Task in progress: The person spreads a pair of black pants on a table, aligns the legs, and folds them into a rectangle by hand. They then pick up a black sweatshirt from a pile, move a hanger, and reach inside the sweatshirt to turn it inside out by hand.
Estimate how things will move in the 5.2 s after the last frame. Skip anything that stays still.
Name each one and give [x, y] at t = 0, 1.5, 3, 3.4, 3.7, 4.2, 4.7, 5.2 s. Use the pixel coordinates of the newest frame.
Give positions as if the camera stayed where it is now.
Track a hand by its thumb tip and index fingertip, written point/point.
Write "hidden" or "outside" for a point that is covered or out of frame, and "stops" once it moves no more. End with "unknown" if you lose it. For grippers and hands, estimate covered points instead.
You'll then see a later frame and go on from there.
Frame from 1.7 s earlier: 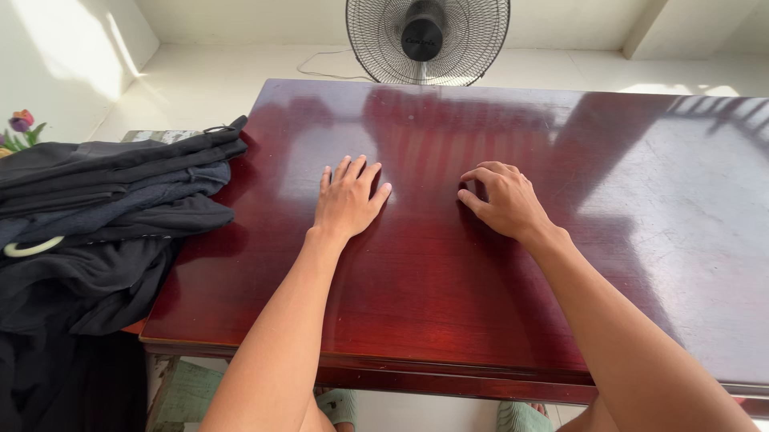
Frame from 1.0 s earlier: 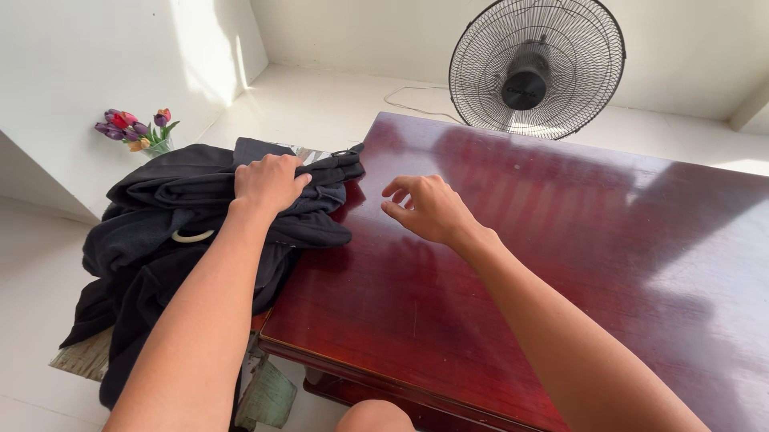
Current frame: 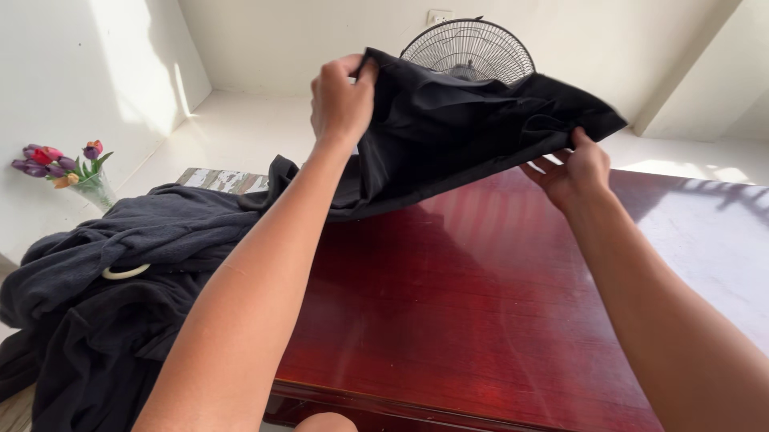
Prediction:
black pants: [433, 138] [519, 135] [580, 106] [605, 120] [631, 113] [670, 69] [582, 206] [562, 257]
left hand: [377, 57]/[378, 60] [516, 63]/[524, 28] [529, 150]/[499, 89] [566, 225]/[519, 139] [495, 160]/[489, 150] [363, 58]/[358, 59] [569, 104]/outside [597, 143]/[600, 64]
right hand: [578, 127]/[552, 126] [717, 3]/[671, 53] outside outside outside outside outside/[628, 9] outside

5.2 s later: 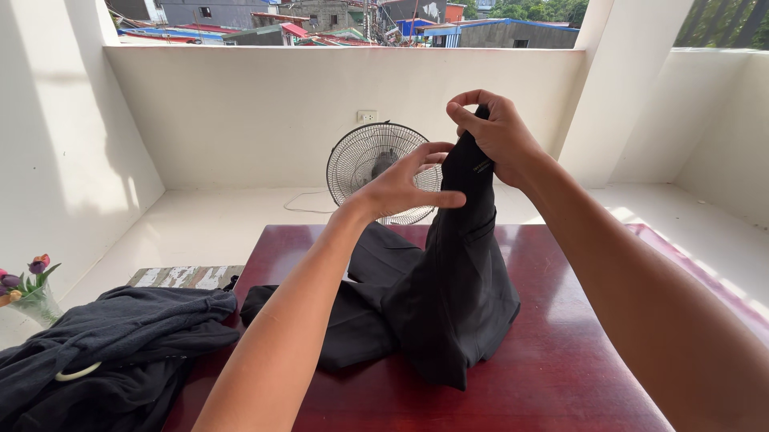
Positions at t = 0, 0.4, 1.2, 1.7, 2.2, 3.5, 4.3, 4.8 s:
black pants: [439, 294] [436, 285] [428, 279] [425, 279] [433, 260] [429, 250] [422, 225] [469, 154]
left hand: [455, 208]/[450, 154] [443, 159]/[434, 141] [433, 104]/[421, 144] [358, 171]/[375, 151] [368, 122]/[366, 106] [432, 67]/[421, 36] [419, 34]/[403, 17] unknown
right hand: [448, 107]/[451, 110] [444, 170]/[454, 147] [427, 185]/[417, 171] [469, 220]/[472, 197] [514, 166]/[508, 159] [461, 129]/[456, 128] [465, 190]/[469, 196] [538, 161]/[543, 139]

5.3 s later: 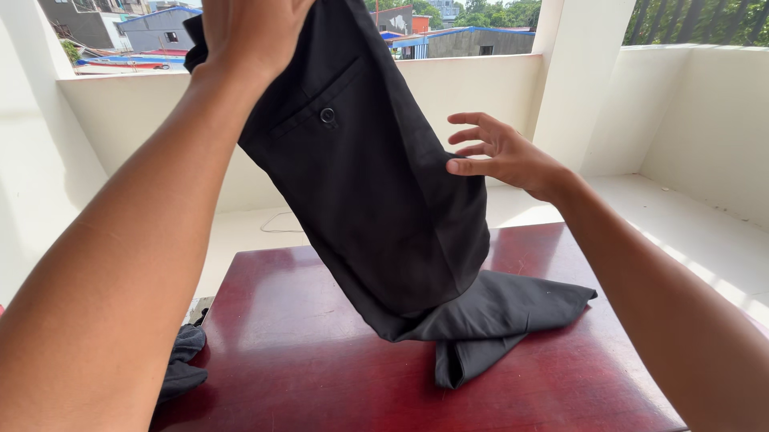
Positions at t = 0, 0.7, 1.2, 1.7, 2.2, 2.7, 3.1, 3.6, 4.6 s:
black pants: [402, 222] [359, 232] [369, 251] [378, 262] [415, 278] [405, 265] [414, 304] [382, 272] [325, 236]
left hand: outside [348, 47]/[320, 44] [371, 56]/[344, 47] [407, 37]/[379, 19] [408, 145]/[401, 85] [266, 114]/[243, 72] [399, 214]/[384, 198] [302, 123]/[299, 125] [277, 64]/[279, 51]
right hand: [452, 169]/[453, 127] [427, 283]/[420, 261] [458, 239]/[463, 206] [415, 136]/[422, 84] [387, 144]/[395, 134] [416, 220]/[414, 205] [393, 228]/[381, 203] [422, 267]/[403, 248] [355, 300]/[354, 292]

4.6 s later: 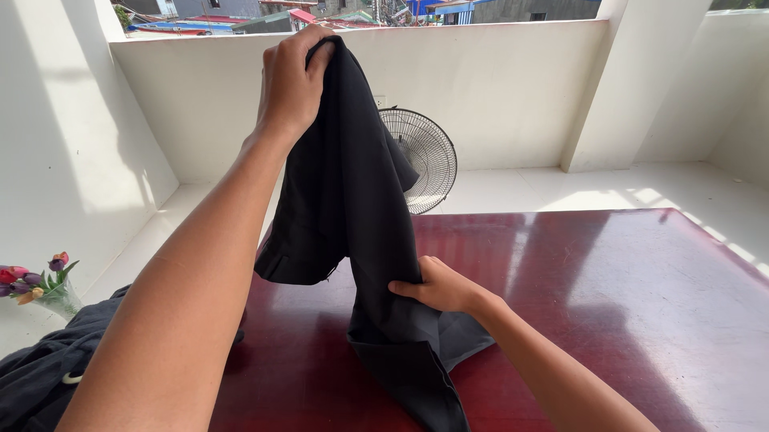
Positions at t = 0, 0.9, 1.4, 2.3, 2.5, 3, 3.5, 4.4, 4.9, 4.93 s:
black pants: [367, 222] [411, 191] [407, 219] [388, 269] [392, 280] [378, 278] [366, 278] [449, 266] [451, 302] [449, 301]
left hand: [329, 40]/[332, 26] [336, 86]/[335, 83] [324, 70]/[325, 66] [319, 98]/[320, 95] [311, 108]/[312, 106] [284, 113]/[285, 112] [276, 124]/[276, 123] [318, 161]/[319, 167] [363, 224]/[360, 217] [377, 225]/[374, 215]
right hand: [392, 288]/[390, 280] [577, 166]/[590, 148] [574, 281]/[560, 271] [525, 295]/[515, 288] [534, 289]/[522, 283] [532, 310]/[517, 308] [519, 337]/[525, 322] [701, 231]/[689, 220] [615, 277]/[624, 269] [616, 277]/[626, 269]

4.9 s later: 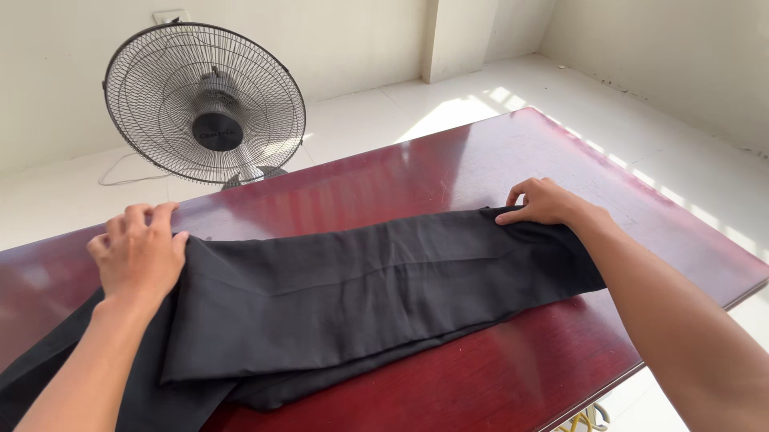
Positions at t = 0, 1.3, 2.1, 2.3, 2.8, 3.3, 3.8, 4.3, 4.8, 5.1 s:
black pants: [324, 306] [317, 280] [306, 280] [318, 282] [352, 281] [341, 287] [361, 285] [375, 267] [347, 278] [347, 282]
left hand: [195, 234]/[188, 219] [492, 255]/[473, 231] [491, 265]/[488, 243] [514, 278]/[507, 248] [383, 231]/[381, 224] [367, 266]/[356, 239] [229, 310]/[210, 275] [102, 283]/[64, 284] [67, 302]/[105, 304] [59, 306]/[117, 303]
right hand: [502, 221]/[510, 208] [560, 186]/[576, 183] [551, 227]/[556, 215] [521, 223]/[524, 207] [538, 218]/[539, 190] [465, 220]/[481, 191] [506, 209]/[521, 182] [307, 266]/[305, 224] [277, 305]/[282, 254] [276, 307]/[284, 255]

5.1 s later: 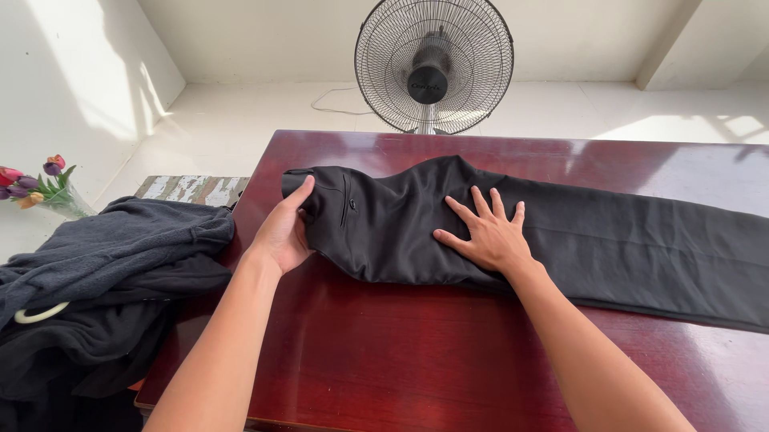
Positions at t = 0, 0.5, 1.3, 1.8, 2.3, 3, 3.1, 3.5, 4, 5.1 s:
black pants: [511, 238] [503, 235] [479, 225] [475, 227] [470, 226] [492, 233] [491, 234] [500, 234] [502, 236] [492, 231]
left hand: [307, 173]/[328, 187] [303, 203]/[287, 225] [312, 184]/[304, 165] [309, 191]/[307, 197] [300, 223]/[276, 213] [391, 227]/[382, 196] [381, 226]/[370, 191] [365, 227]/[356, 189] [365, 228]/[354, 190] [305, 192]/[305, 197]
right hand: [435, 237]/[450, 197] [438, 240]/[450, 200] [403, 159]/[410, 140] [422, 130]/[431, 113] [314, 267]/[313, 239] [391, 217]/[402, 178] [416, 220]/[426, 184] [597, 223]/[616, 193] [647, 211]/[672, 188] [403, 232]/[422, 190]

